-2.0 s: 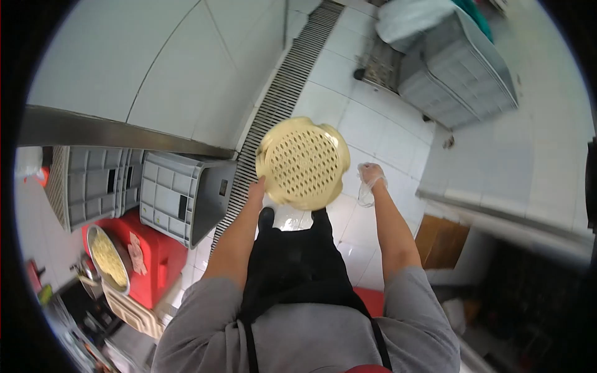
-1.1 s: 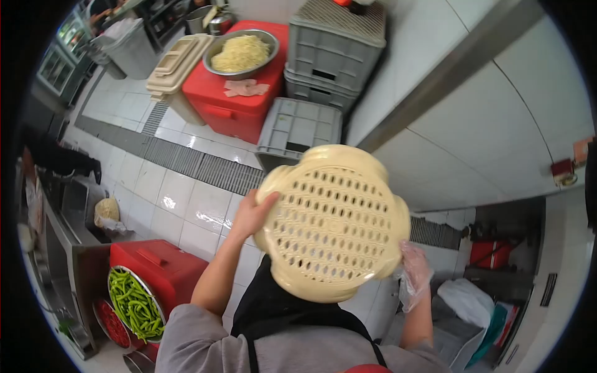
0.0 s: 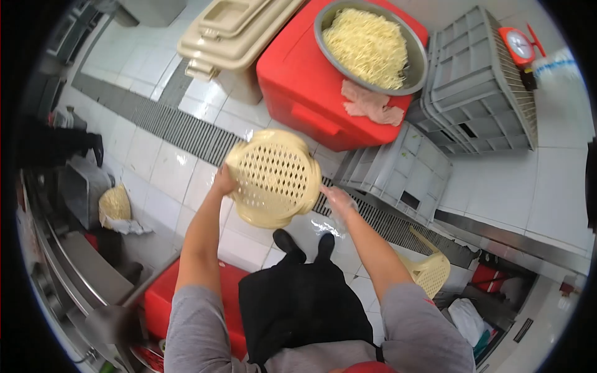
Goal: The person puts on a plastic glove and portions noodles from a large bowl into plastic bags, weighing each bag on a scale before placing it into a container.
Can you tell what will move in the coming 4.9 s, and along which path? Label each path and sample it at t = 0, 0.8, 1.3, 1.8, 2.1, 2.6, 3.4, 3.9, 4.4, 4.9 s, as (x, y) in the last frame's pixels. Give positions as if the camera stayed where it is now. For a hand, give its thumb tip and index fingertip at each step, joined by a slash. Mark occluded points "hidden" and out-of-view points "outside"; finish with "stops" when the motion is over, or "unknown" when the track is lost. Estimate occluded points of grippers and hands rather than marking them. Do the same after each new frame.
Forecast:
beige plastic stool: (273, 178) (534, 68) hidden hidden hidden hidden hidden hidden hidden hidden
stack of blue-striped plastic bags on a stand: (558, 75) (558, 75) (558, 72) hidden outside outside outside stops
orange kitchen scale: (520, 45) (520, 45) (520, 45) (520, 45) (520, 45) (520, 45) (520, 45) (525, 48) (511, 37) outside
right hand: (323, 192)/(322, 189) (556, 102)/(558, 101) (547, 138)/(546, 137) (527, 134)/(524, 133) (529, 83)/(525, 86) (525, 76)/(523, 75) (523, 168)/(521, 171) (496, 209)/(495, 209) (500, 199)/(496, 198) (492, 148)/(490, 148)

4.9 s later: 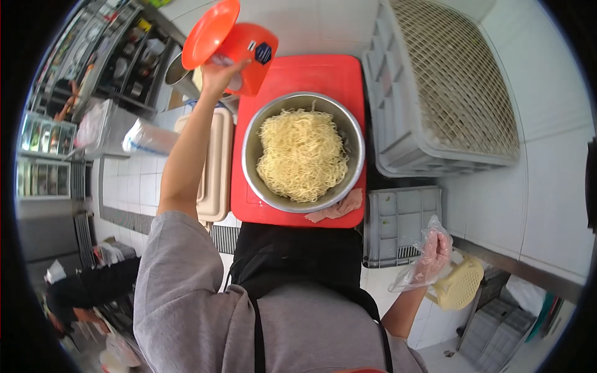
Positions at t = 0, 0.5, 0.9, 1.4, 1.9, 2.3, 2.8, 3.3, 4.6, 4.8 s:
orange kitchen scale: (234, 52) (233, 96) (234, 116) (237, 122) stops
large metal bowl of noodles: (303, 153) (303, 153) (303, 153) (304, 153) (303, 157) (304, 161) (301, 160) (294, 172) (290, 184) (290, 184)
left hand: (250, 58)/(230, 43) (254, 103)/(223, 100) (241, 140)/(235, 132) (239, 185)/(237, 177) (251, 173)/(250, 164) (252, 171)/(255, 168) (254, 172)/(255, 165) (246, 191)/(246, 180) (128, 133)/(129, 127) (118, 131)/(118, 126)
right hand: (432, 233)/(432, 231) (391, 217)/(392, 215) (393, 196)/(395, 193) (297, 194)/(306, 181) (286, 205)/(299, 209) (288, 209)/(300, 211) (286, 198)/(294, 186) (293, 191)/(296, 174) unknown

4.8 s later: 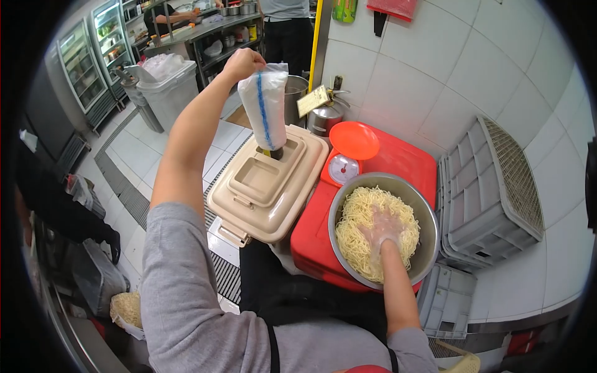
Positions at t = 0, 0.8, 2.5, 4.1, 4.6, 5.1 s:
clear plastic bag: (264, 76) hidden (283, 202) hidden (341, 168) (356, 179)
handful of noodles: hidden hidden (456, 178) hidden (470, 188) (398, 220)

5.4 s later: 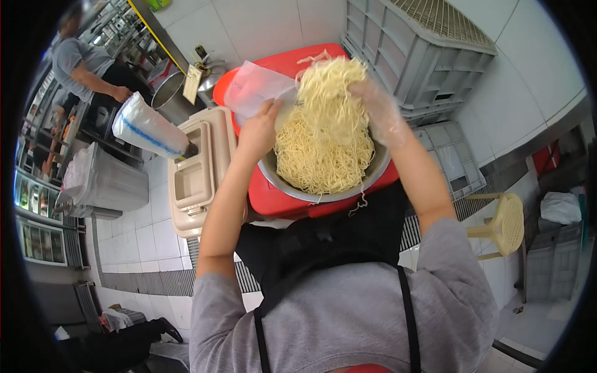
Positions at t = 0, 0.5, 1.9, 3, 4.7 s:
clear plastic bag: (258, 91) (305, 80) (286, 113) (304, 119) hidden
handful of noodles: (331, 91) (309, 88) (289, 98) (307, 128) hidden
left hand: (269, 123)/(278, 101) (314, 120)/(332, 89) (268, 86)/(276, 54) (281, 104)/(288, 70) unknown
right hand: (349, 86)/(333, 73) (314, 80)/(301, 79) outside (324, 67)/(321, 65) unknown

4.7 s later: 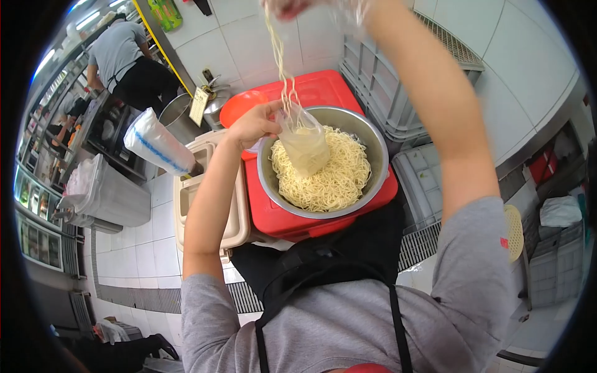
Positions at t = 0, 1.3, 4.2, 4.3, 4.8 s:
clear plastic bag: hidden (244, 108) (300, 145) (300, 145) (297, 140)
small bunch of noodle strands: hidden hidden (284, 44) (281, 57) (298, 126)

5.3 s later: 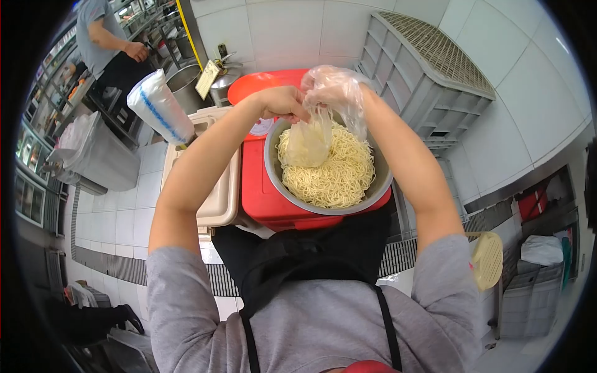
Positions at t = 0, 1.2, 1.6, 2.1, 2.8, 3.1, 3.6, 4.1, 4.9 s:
clear plastic bag: (309, 137) (298, 132) (282, 72) (250, 76) (252, 87) stops
clear plastic bag: hidden hidden hidden hidden hidden hidden hidden (145, 88) (131, 47)
left hand: (309, 118)/(315, 113) (282, 119)/(290, 108) (254, 42)/(273, 30) (237, 70)/(252, 55) (141, 75)/(147, 63) (137, 78)/(137, 76) (125, 60)/(124, 57) (136, 82)/(136, 82) (88, 16)/(85, 23)
right hand: (313, 98)/(313, 90) (353, 125)/(353, 112) (339, 158)/(343, 136) (340, 159)/(344, 138) (340, 159)/(344, 139) (339, 159)/(344, 138) (339, 158)/(343, 137) (317, 126)/(321, 126) (266, 85)/(268, 82)

